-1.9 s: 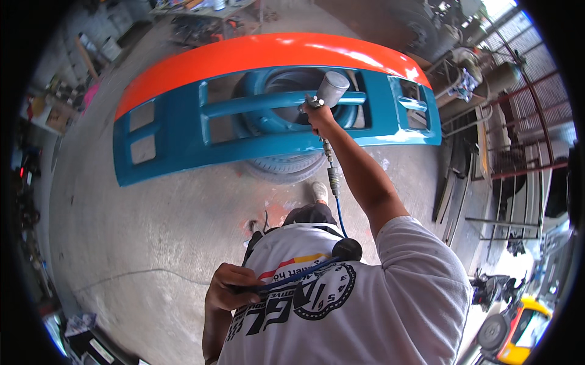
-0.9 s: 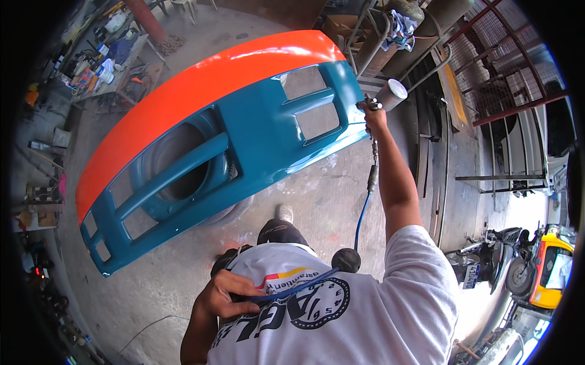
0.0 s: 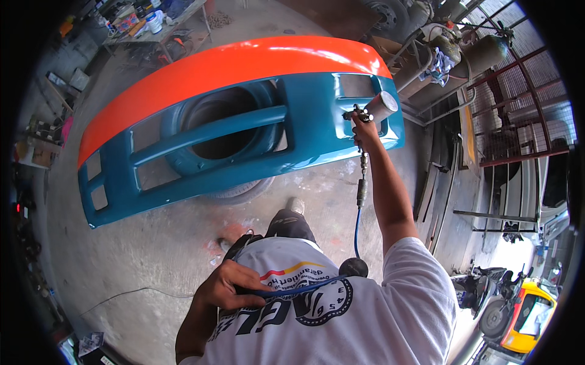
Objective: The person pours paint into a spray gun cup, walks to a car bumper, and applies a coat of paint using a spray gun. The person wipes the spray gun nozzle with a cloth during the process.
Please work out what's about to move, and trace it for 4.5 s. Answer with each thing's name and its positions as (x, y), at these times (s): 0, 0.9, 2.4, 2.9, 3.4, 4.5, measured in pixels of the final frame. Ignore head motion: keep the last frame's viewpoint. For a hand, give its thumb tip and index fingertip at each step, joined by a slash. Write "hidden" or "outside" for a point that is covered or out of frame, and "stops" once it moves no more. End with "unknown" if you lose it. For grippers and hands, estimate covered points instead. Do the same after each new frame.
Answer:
silver spray gun with cup: (371, 111) (171, 142) (85, 171) (121, 144) (212, 116) (416, 108)
blue air hose with black ball filter: (325, 282) (146, 321) (76, 277) (124, 312) (177, 323) (395, 236)
left hand: (261, 306)/(270, 291) (147, 345)/(141, 335) (85, 312)/(85, 305) (129, 343)/(125, 332) (155, 344)/(151, 332) (350, 265)/(352, 252)
right hand: (353, 113)/(354, 120) (159, 156)/(166, 157) (83, 184)/(88, 185) (113, 155)/(123, 159) (194, 126)/(204, 135) (401, 106)/(399, 115)

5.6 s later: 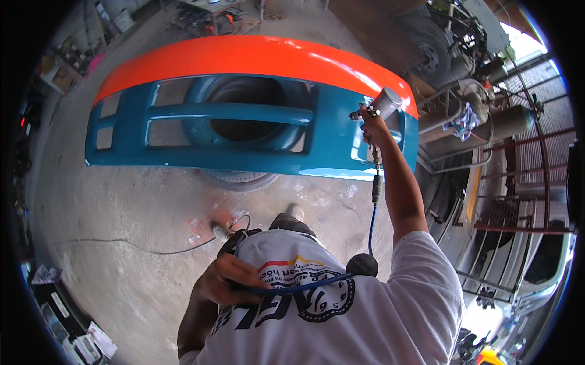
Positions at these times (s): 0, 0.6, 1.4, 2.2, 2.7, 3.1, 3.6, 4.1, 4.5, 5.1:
silver spray gun with cup: (378, 108) (217, 80) (102, 99) (100, 94) (143, 78) (212, 74) (340, 85) (423, 121) (451, 133) (400, 101)
blue air hose with black ball filter: (332, 280) (149, 279) (67, 204) (54, 193) (92, 239) (137, 271) (253, 275) (392, 240) (411, 207) (379, 230)
left hand: (256, 301)/(266, 287) (128, 311)/(125, 295) (61, 249)/(62, 238) (47, 232)/(51, 228) (83, 282)/(84, 270) (110, 302)/(113, 289) (170, 295)/(172, 278) (318, 263)/(330, 244) (369, 237)/(371, 221) (293, 264)/(296, 248)
right hand: (361, 106)/(360, 117) (199, 88)/(206, 98) (96, 110)/(101, 114) (95, 103)/(98, 107) (133, 88)/(137, 93) (198, 82)/(199, 87) (319, 87)/(320, 95) (411, 118)/(409, 126) (437, 129)/(438, 134) (386, 100)/(385, 110)

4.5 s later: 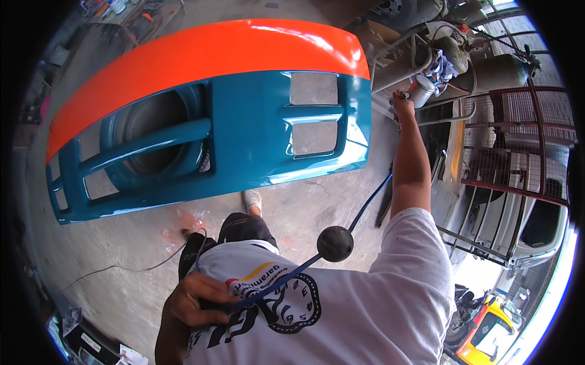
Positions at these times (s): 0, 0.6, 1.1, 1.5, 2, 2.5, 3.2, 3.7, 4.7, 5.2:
silver spray gun with cup: (413, 94) (317, 71) (146, 99) (78, 134) (45, 166) (38, 175) (58, 145) (115, 115) (384, 96) (392, 95)
blue air hose with black ball filter: (306, 265) (236, 319) (127, 336) (96, 326) (61, 295) (50, 278) (78, 313) (114, 329) (278, 290) (290, 275)
left hand: (226, 324)/(235, 301) (174, 338)/(168, 331) (124, 353)/(118, 345) (110, 353)/(103, 342) (78, 330)/(74, 321) (63, 316)/(61, 309) (89, 341)/(87, 333) (111, 351)/(107, 342) (205, 351)/(215, 322) (228, 338)/(238, 308)
right hand: (391, 91)/(394, 96) (297, 75)/(300, 88) (136, 109)/(142, 116) (76, 145)/(79, 148) (45, 176)/(49, 177) (37, 181)/(40, 184) (56, 155)/(61, 156) (105, 127)/(111, 127) (361, 93)/(359, 99) (372, 89)/(373, 95)

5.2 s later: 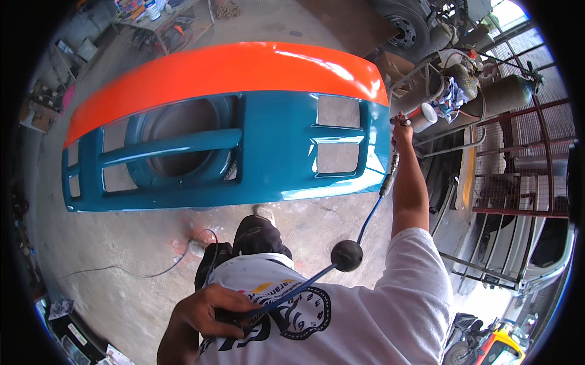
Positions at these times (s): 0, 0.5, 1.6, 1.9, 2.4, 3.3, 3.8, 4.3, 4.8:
silver spray gun with cup: (412, 120) (311, 100) (77, 137) (63, 145) (58, 149) (110, 116) (192, 111) (350, 108) (421, 128)
blue air hose with black ball filter: (317, 276) (195, 327) (67, 283) (52, 261) (46, 251) (90, 301) (117, 307) (212, 308) (315, 269)
left hand: (242, 340)/(257, 308) (150, 347)/(143, 336) (74, 320)/(73, 317) (57, 301)/(56, 294) (46, 289)/(48, 289) (82, 330)/(82, 324) (87, 325)/(89, 317) (149, 328)/(151, 319) (247, 314)/(239, 309)
right hand: (395, 115)/(395, 120) (288, 104)/(290, 106) (73, 148)/(77, 149) (61, 155)/(64, 156) (55, 156)/(58, 159) (101, 127)/(106, 130) (167, 118)/(177, 119) (324, 106)/(322, 111) (403, 119)/(399, 126)

